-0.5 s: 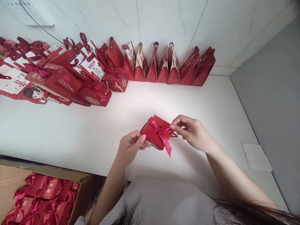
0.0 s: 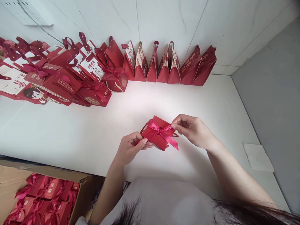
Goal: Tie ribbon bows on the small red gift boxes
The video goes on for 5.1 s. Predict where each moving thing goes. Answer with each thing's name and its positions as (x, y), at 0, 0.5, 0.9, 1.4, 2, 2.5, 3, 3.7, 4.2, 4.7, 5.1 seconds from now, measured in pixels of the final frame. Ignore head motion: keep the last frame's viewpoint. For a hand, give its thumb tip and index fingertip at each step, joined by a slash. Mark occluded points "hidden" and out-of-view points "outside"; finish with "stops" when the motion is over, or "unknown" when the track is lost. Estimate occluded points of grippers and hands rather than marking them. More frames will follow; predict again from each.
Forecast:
red gift box with pink bow, gold round emblem and floral trim: (158, 133) (159, 132) (159, 132) (160, 133) (159, 134) (161, 136) (160, 135) (163, 135) (166, 136) stops
left hand: (147, 139)/(144, 146) (149, 141)/(143, 146) (147, 122)/(143, 119) (161, 131)/(156, 122) (155, 140)/(155, 110) (162, 128)/(163, 124) (160, 132)/(158, 129) (151, 130)/(154, 121) (159, 127)/(161, 126) (156, 123)/(162, 126) (153, 126)/(160, 124)
right hand: (172, 125)/(173, 129) (172, 121)/(172, 125) (172, 120)/(174, 126) (171, 126)/(176, 131) (177, 134)/(172, 124) (172, 126)/(167, 122) (168, 126)/(168, 124) (173, 122)/(169, 121) (175, 124)/(169, 124) stops

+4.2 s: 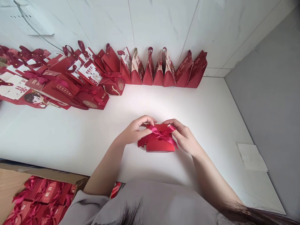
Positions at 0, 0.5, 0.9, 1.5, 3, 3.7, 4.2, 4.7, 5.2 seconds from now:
red gift box with pink bow, gold round emblem and floral trim: (159, 138) (160, 138) (159, 138) (157, 143) (144, 97) (140, 99) (147, 99) (149, 97) (148, 96)
left hand: (152, 129)/(154, 128) (150, 126)/(156, 128) (147, 128)/(154, 126) (144, 142)/(140, 149) (145, 109)/(134, 92) (140, 112)/(133, 95) (140, 109)/(140, 96) (141, 106)/(141, 98) (140, 104)/(141, 99)
right hand: (168, 125)/(162, 126) (167, 125)/(163, 125) (166, 125)/(163, 126) (174, 140)/(167, 127) (174, 99)/(165, 93) (159, 103)/(161, 95) (156, 103)/(152, 95) (159, 99)/(152, 96) (157, 106)/(154, 94)

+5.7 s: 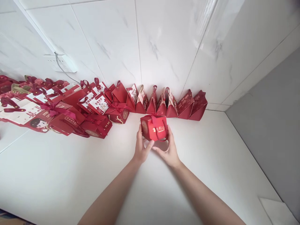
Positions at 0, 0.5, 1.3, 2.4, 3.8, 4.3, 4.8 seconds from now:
left hand: (151, 139)/(143, 125) (144, 134)/(146, 124) (149, 136)/(147, 125) (139, 132)/(158, 140) (153, 143)/(145, 125) (140, 133)/(142, 122) (138, 130)/(143, 123)
right hand: (154, 147)/(168, 125) (161, 140)/(163, 126) (160, 142)/(166, 127) (172, 133)/(159, 139) (167, 133)/(163, 127) (160, 141)/(162, 125) (159, 141)/(158, 128)

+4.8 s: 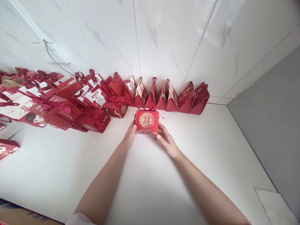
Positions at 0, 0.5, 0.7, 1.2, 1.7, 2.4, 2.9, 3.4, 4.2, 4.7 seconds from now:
red gift box with pink bow, gold round emblem and floral trim: (147, 122) (146, 121) (146, 121) (146, 121) (146, 121) (145, 121) (146, 121) (149, 122) (145, 129) (144, 136)
right hand: (157, 135)/(157, 122) (157, 134)/(157, 122) (157, 134)/(157, 122) (156, 134)/(156, 123) (156, 134)/(156, 123) (156, 134)/(156, 123) (156, 134)/(157, 123) (162, 132)/(166, 122) (172, 125)/(168, 119) (171, 124)/(166, 124)

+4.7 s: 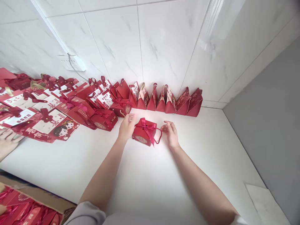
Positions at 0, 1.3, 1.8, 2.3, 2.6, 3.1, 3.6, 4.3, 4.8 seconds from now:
red gift box with pink bow, gold round emblem and floral trim: (145, 132) hidden hidden outside outside hidden hidden hidden hidden
red gift box with bow, large gold characters and square emblem: (76, 110) (76, 110) (76, 110) (76, 110) (76, 110) (76, 110) (76, 110) (79, 110) (131, 119)
right hand: (168, 123)/(165, 123) (165, 132)/(165, 130) (165, 135)/(165, 133) (164, 135)/(166, 133) (164, 135)/(165, 132) (162, 135)/(162, 133) (159, 134)/(159, 133) (157, 132)/(156, 133) (158, 131)/(157, 131)

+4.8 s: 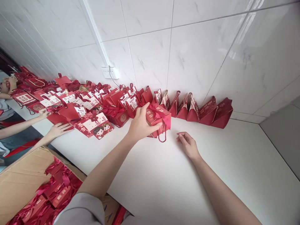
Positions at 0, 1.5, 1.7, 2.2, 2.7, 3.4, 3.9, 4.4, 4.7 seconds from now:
red gift box with bow, large gold characters and square emblem: (158, 119) (169, 143) (174, 158) (174, 158) (174, 158) (172, 165) (171, 164) (171, 162) (171, 160)
left hand: (160, 124)/(150, 103) (154, 135)/(161, 131) (148, 129)/(157, 132) (156, 133)/(158, 148) (165, 143)/(164, 133) (163, 147)/(158, 154) (164, 156)/(162, 154) (169, 152)/(159, 156) (168, 151)/(159, 154)
right hand: (180, 135)/(178, 136) (180, 136)/(180, 129) (185, 131)/(184, 131) (183, 140)/(184, 145) (179, 139)/(182, 145) (180, 138)/(182, 143) (180, 140)/(181, 145) (188, 164)/(181, 164) (186, 154)/(184, 156)

